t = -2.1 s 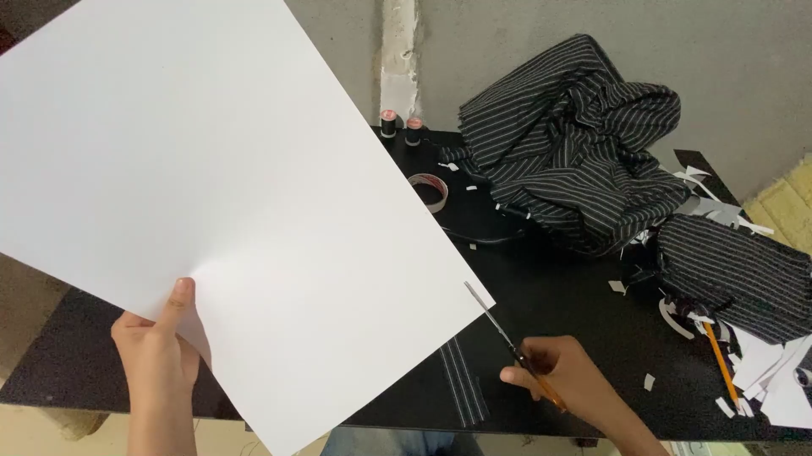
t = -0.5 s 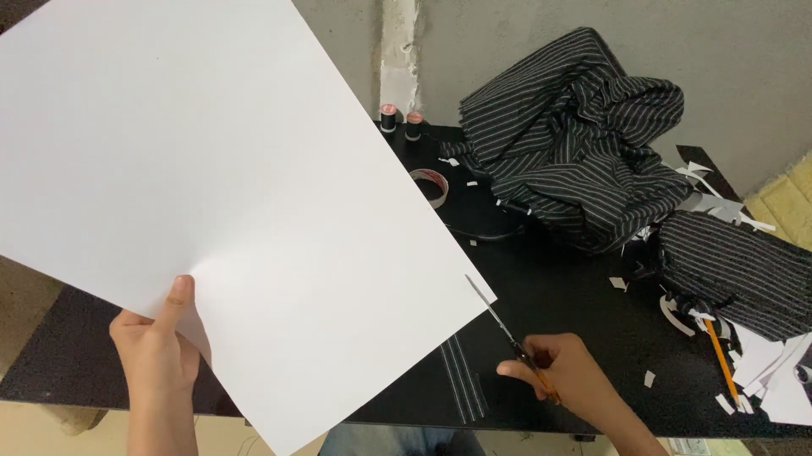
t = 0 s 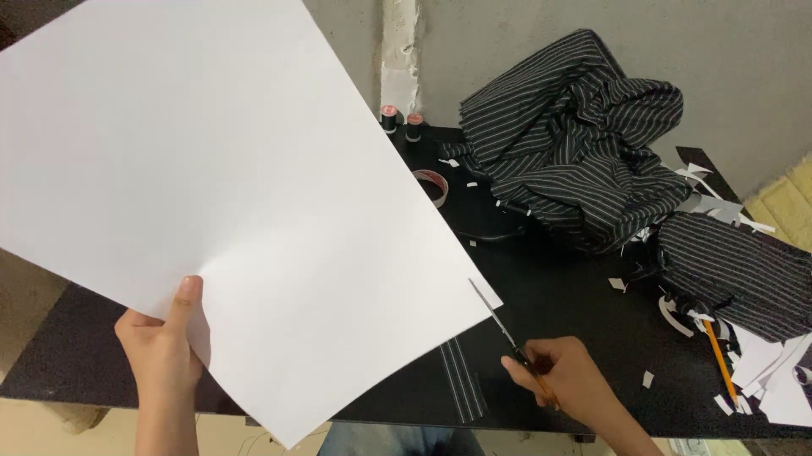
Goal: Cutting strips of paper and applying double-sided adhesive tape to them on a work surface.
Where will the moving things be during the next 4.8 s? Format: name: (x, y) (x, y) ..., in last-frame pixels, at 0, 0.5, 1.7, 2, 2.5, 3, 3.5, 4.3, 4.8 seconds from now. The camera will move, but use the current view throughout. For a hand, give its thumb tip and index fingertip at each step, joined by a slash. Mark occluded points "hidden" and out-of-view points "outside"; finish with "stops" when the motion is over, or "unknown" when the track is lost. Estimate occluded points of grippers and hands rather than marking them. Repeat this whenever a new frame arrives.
large white paper sheet: (231, 187) (245, 193) (277, 219) (282, 238) (286, 234) (265, 205) (266, 205) (337, 285) (295, 220)
orange-handled scissors: (519, 351) (517, 349) (511, 362) stops
left hand: (192, 281)/(189, 276) (207, 284)/(198, 265) (222, 279)/(216, 280) (227, 281)/(219, 275) (229, 281)/(221, 277) (212, 278)/(201, 273) (214, 278)/(202, 275) (257, 286)/(255, 286) (229, 283)/(224, 285)
right hand: (502, 366)/(550, 378) (498, 361)/(548, 378) (504, 392)/(477, 392) (503, 375)/(496, 403) (492, 383)/(496, 410) (492, 377)/(509, 406) (491, 374)/(505, 407) (507, 392)/(526, 414) (492, 389)/(492, 403)

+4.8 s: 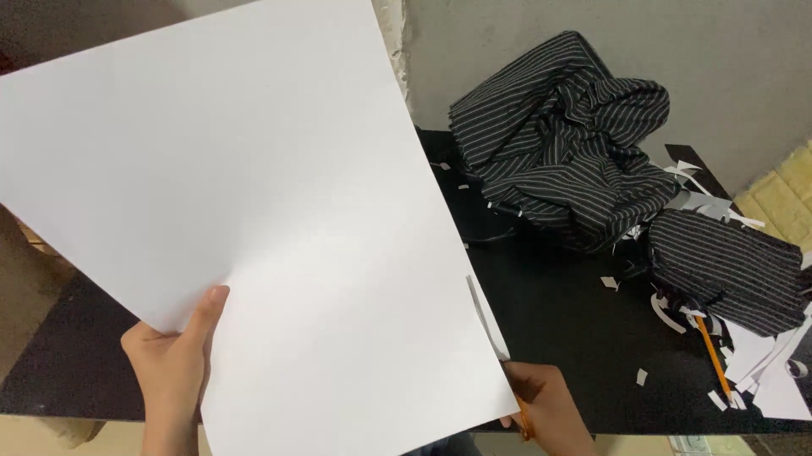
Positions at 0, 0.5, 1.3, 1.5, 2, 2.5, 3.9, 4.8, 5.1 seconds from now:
large white paper sheet: (285, 228) (279, 228) (292, 233) (295, 236) (292, 233) (299, 238) (314, 256) (323, 262) (323, 261)
orange-handled scissors: (502, 360) (499, 359) (499, 358) (500, 354) (500, 355) (499, 357) (498, 337) (499, 328) (498, 324)
left hand: (220, 293)/(215, 295) (211, 296)/(200, 294) (225, 300)/(218, 300) (232, 302)/(226, 310) (228, 302)/(219, 304) (234, 305)/(229, 313) (257, 313)/(245, 306) (267, 316)/(262, 310) (267, 315)/(264, 316)
right hand: (487, 392)/(487, 406) (509, 400)/(512, 414) (485, 397)/(496, 405) (478, 382)/(472, 380) (479, 385)/(472, 376) (482, 393)/(474, 385) (476, 372)/(468, 360) (482, 361)/(488, 374) (487, 360)/(504, 373)

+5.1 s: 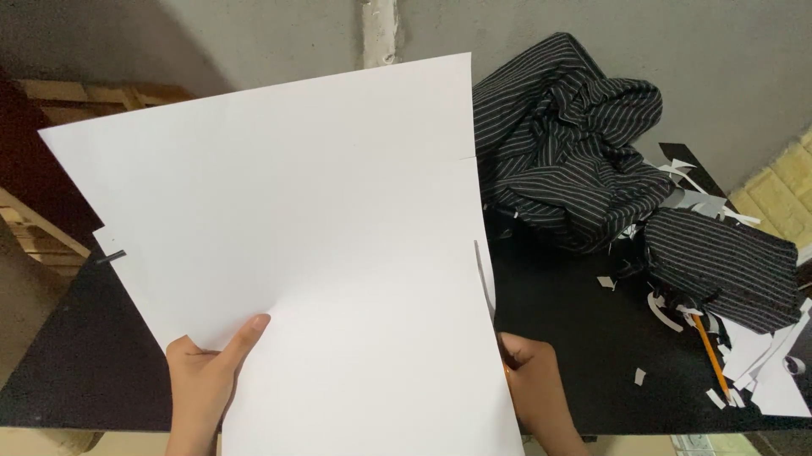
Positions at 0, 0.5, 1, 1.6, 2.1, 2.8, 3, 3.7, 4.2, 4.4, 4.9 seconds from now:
large white paper sheet: (318, 266) (333, 276) (336, 275) (347, 283) (357, 289) (340, 279) (331, 280) (223, 310) (230, 316) stops
orange-handled scissors: (495, 326) (497, 322) (497, 314) (503, 299) (503, 289) (469, 258) (460, 258) (583, 304) (564, 299) (569, 305) (569, 305)
long white paper strip: hidden hidden hidden hidden hidden hidden hidden (461, 336) (461, 336) (461, 336) (610, 297)
wide pinstriped fabric strip: hidden hidden hidden hidden hidden hidden hidden (433, 332) (433, 332) (433, 329) (486, 355)
thin pinstriped fabric strip: (484, 240) (484, 240) (484, 240) (484, 240) (484, 240) (484, 240) (484, 240) (484, 240) (484, 240) (484, 240) (453, 254)
left hand: (263, 321)/(260, 322) (270, 326)/(268, 325) (274, 325)/(272, 328) (281, 328)/(279, 328) (286, 332)/(282, 331) (285, 315)/(283, 327) (276, 316)/(275, 318) (164, 317)/(105, 318) (409, 391)/(411, 358) (449, 403)/(447, 371) (535, 440)/(538, 414)
right hand: (485, 362)/(502, 375) (479, 356)/(482, 365) (484, 346)/(495, 367) (484, 332)/(476, 337) (485, 319)/(499, 342) (456, 282)/(476, 301) (449, 283)/(471, 302) (588, 331)/(597, 320) (566, 340)/(557, 329) outside/(493, 395) (765, 397)/(750, 386)

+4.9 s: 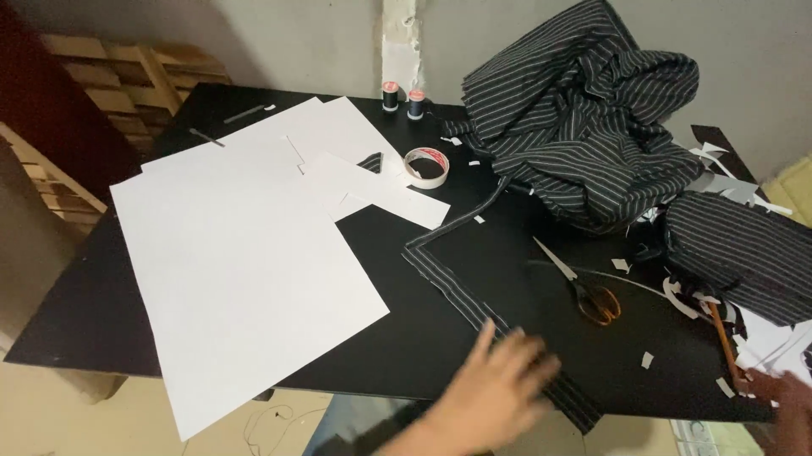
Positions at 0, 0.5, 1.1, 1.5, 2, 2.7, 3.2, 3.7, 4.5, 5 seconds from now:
long white paper strip: (622, 281) (607, 277) (469, 295) (493, 303) (496, 307) (494, 307) (488, 305) (488, 305) (495, 309) (495, 309)
wide pinstriped fabric strip: (488, 324) (499, 334) (469, 306) (489, 314) stops
left hand: (531, 407)/(536, 382) (438, 282)/(421, 239) (408, 300)/(402, 269) (408, 301)/(402, 269) (409, 298)/(412, 270) (407, 297)/(413, 268) (407, 296)/(411, 266) (407, 294)/(406, 263) (425, 335)/(435, 300) unknown
right hand: (774, 390)/(759, 378) (698, 320)/(714, 332) (568, 330)/(560, 332) (591, 326)/(586, 334) (587, 337)/(581, 340) (603, 356)/(601, 339) (587, 355)/(588, 337) (585, 354)/(588, 338) (661, 318)/(650, 314) (496, 222)/(487, 222)

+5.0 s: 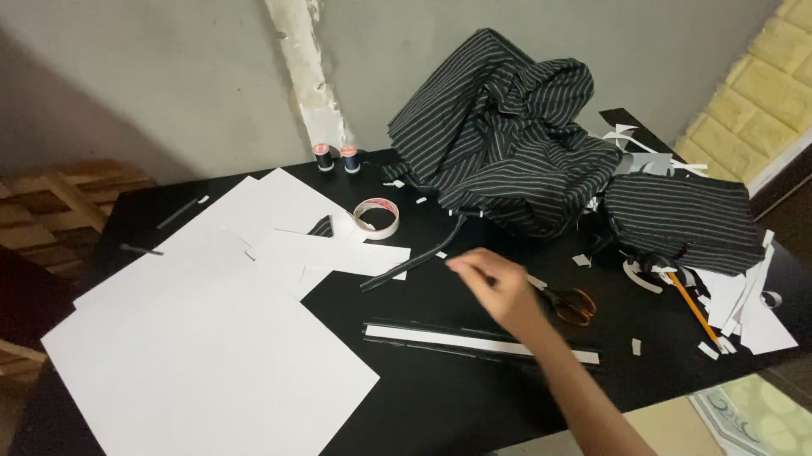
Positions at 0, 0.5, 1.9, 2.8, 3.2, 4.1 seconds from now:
orange-handled scissors: (552, 293) (552, 293) (552, 293) (552, 293) (558, 290) (576, 340)
roll of double-sided tape: (376, 218) (375, 212) (504, 250) (491, 277) (481, 278) (481, 278)
right hand: (459, 263)/(450, 265) (392, 224)/(387, 223) (546, 250)/(534, 243) (487, 265)/(489, 259) (553, 285)/(556, 274) (612, 351)/(576, 361)

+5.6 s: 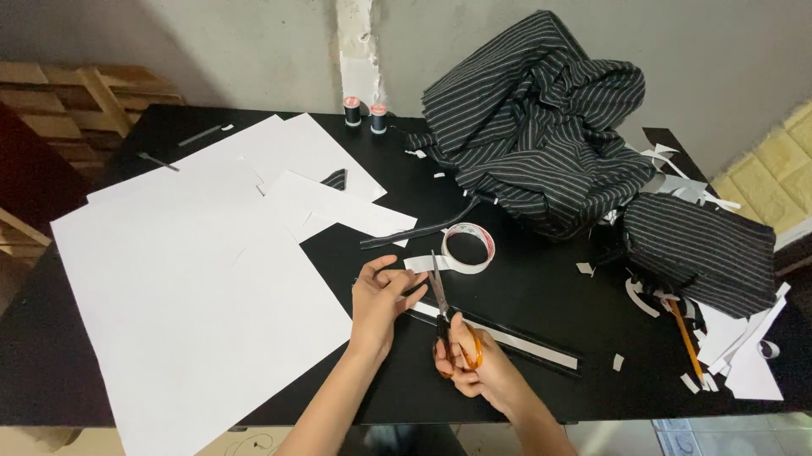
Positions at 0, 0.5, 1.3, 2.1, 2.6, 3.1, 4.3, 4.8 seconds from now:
orange-handled scissors: (445, 317) (447, 321) (441, 312) (440, 309) (428, 318) (427, 242) (585, 367) (594, 326)
long white paper strip: (488, 332) (488, 332) (488, 332) (488, 332) (488, 332) (488, 332) (456, 314) (467, 307)
wide pinstriped fabric strip: (492, 327) (492, 327) (492, 327) (492, 327) (492, 327) (492, 327) (454, 320) (464, 314)
thin pinstriped fabric strip: (422, 232) (422, 232) (422, 232) (422, 232) (422, 232) (414, 231) (408, 214) (408, 214)
roll of double-sided tape: (468, 248) (468, 248) (468, 248) (468, 248) (468, 248) (456, 239) (454, 202) (454, 202)
short piece of white tape: hidden hidden hidden (412, 261) (391, 250) (339, 320) (283, 349) (314, 331)
left hand: (411, 271)/(395, 259) (412, 270)/(405, 258) (404, 272)/(397, 257) (399, 272)/(390, 257) (375, 266)/(363, 243) (312, 336)/(308, 310) (257, 370)/(261, 356) (286, 352)/(293, 338)
right hand: (454, 312)/(441, 359) (458, 312)/(443, 362) (452, 302)/(438, 351) (451, 301)/(447, 342) (444, 294)/(443, 354) (453, 271)/(468, 280) (582, 360)/(565, 366) (590, 320)/(598, 321)

